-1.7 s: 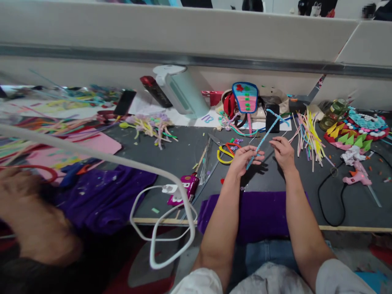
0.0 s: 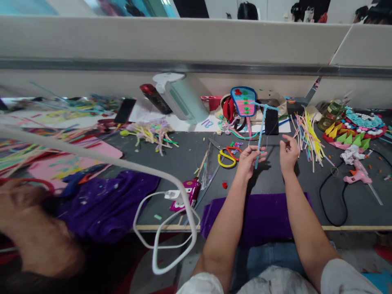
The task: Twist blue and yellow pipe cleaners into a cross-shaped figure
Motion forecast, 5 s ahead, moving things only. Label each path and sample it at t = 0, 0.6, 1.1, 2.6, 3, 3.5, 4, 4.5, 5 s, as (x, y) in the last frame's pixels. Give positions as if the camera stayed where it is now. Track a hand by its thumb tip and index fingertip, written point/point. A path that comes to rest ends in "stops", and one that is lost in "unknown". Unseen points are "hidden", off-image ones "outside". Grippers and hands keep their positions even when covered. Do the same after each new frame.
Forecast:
blue pipe cleaner cross with wire frame: (261, 135) (258, 138) (259, 139) (262, 135) (259, 139) (258, 140) (253, 143) (258, 144) (258, 145)
left hand: (261, 152)/(259, 150) (266, 153)/(262, 151) (266, 153)/(262, 150) (261, 150)/(260, 147) (253, 147)/(252, 142) (251, 146)/(250, 143) (258, 149)/(256, 147) (263, 151)/(260, 150) (262, 151)/(260, 150)
right hand: (282, 142)/(281, 136) (269, 144)/(269, 143) (266, 146)/(267, 145) (264, 152)/(266, 150) (264, 155)/(265, 153) (263, 156)/(264, 154) (261, 155)/(261, 153) (267, 147)/(270, 151) (272, 143)/(270, 146)

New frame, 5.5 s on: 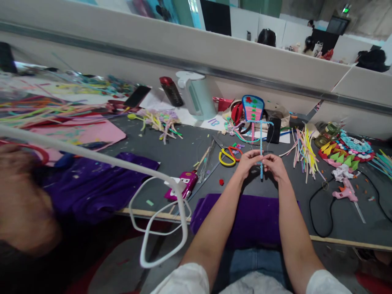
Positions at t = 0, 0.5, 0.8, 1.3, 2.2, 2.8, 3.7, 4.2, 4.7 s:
blue pipe cleaner cross with wire frame: (262, 149) (264, 156) (270, 163) (274, 163) (254, 138) (261, 135) (262, 139) stops
left hand: (263, 157)/(262, 152) (264, 163)/(265, 156) (266, 171)/(268, 166) (267, 171)/(268, 167) (258, 155)/(257, 151) (252, 149)/(253, 148) (258, 155)/(257, 154) stops
right hand: (262, 160)/(263, 160) (286, 149)/(282, 151) (294, 148)/(289, 150) (299, 150)/(296, 153) (257, 164)/(256, 163) (256, 162)/(256, 163) (254, 166)/(255, 168) (266, 157)/(264, 159) (279, 153)/(275, 154)

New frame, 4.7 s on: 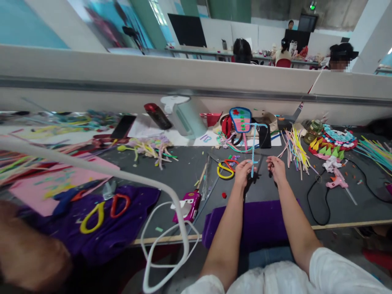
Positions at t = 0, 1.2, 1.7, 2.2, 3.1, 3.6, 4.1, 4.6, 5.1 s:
blue pipe cleaner cross with wire frame: (254, 149) (259, 180) (260, 177) (260, 177) (260, 177) (260, 177) (273, 174) (276, 160) (265, 152)
left hand: (253, 162)/(252, 162) (253, 189)/(252, 189) (251, 187)/(250, 186) unknown
right hand: (272, 156)/(269, 158) (287, 164)/(276, 168) (279, 175)/(276, 177) (286, 210)/(285, 213) (285, 209)/(285, 211) (285, 201)/(286, 204) (374, 252)/(372, 244) (318, 162)/(315, 157) (288, 155)/(288, 157)

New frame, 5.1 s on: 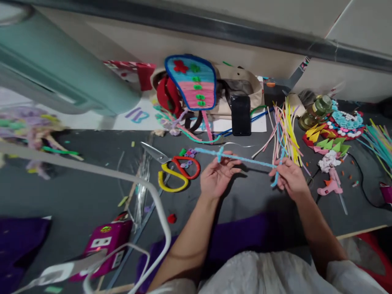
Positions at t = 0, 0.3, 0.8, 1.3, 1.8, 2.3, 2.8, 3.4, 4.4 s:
blue pipe cleaner cross with wire frame: (240, 159) (232, 146) (244, 158) (242, 155) stops
pile of mixed pastel pipe cleaners: (284, 134) (284, 134) (284, 134) (284, 134) (284, 134) (284, 134) (284, 134) (287, 124) (285, 140)
left hand: (218, 159)/(227, 156) (229, 161)/(231, 144) (241, 173)/(245, 158) (231, 163)/(231, 150) (228, 164)/(233, 159) (221, 164)/(213, 153) (222, 162)/(223, 157) stops
right hand: (277, 166)/(277, 165) (250, 178)/(252, 176) (260, 189)/(263, 183) (256, 179)/(259, 175) (271, 173)/(269, 168) (309, 138)/(310, 135) (285, 136)/(290, 138) (289, 139)/(295, 125) (285, 142)/(297, 136)

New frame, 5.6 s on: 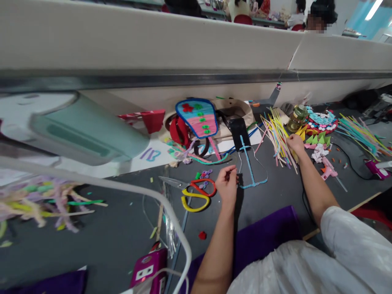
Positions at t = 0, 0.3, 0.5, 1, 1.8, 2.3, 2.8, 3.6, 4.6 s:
bunch of pale yellow pipe cleaners: (281, 127) (283, 125) (284, 124) (283, 122) (279, 130) (289, 121) (287, 120) (279, 129) (281, 121)

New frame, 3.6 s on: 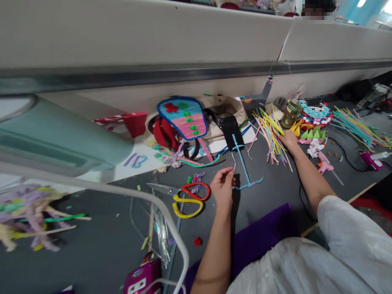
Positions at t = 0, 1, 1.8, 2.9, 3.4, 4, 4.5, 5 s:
bunch of pale yellow pipe cleaners: (274, 125) (275, 117) (283, 127) (245, 143) (238, 143) stops
single bright yellow pipe cleaner: hidden hidden (288, 147) (288, 138) (275, 130) hidden hidden hidden
left hand: (233, 172)/(232, 169) (233, 172)/(232, 169) (239, 172)/(238, 169) (248, 173)/(250, 172) (245, 172)/(247, 171) stops
right hand: (279, 136)/(282, 135) (282, 130)/(284, 132) (280, 135)/(279, 134) (281, 143)/(278, 143) (271, 137)/(283, 131) (255, 137)/(267, 125) (275, 139)/(280, 129) unknown

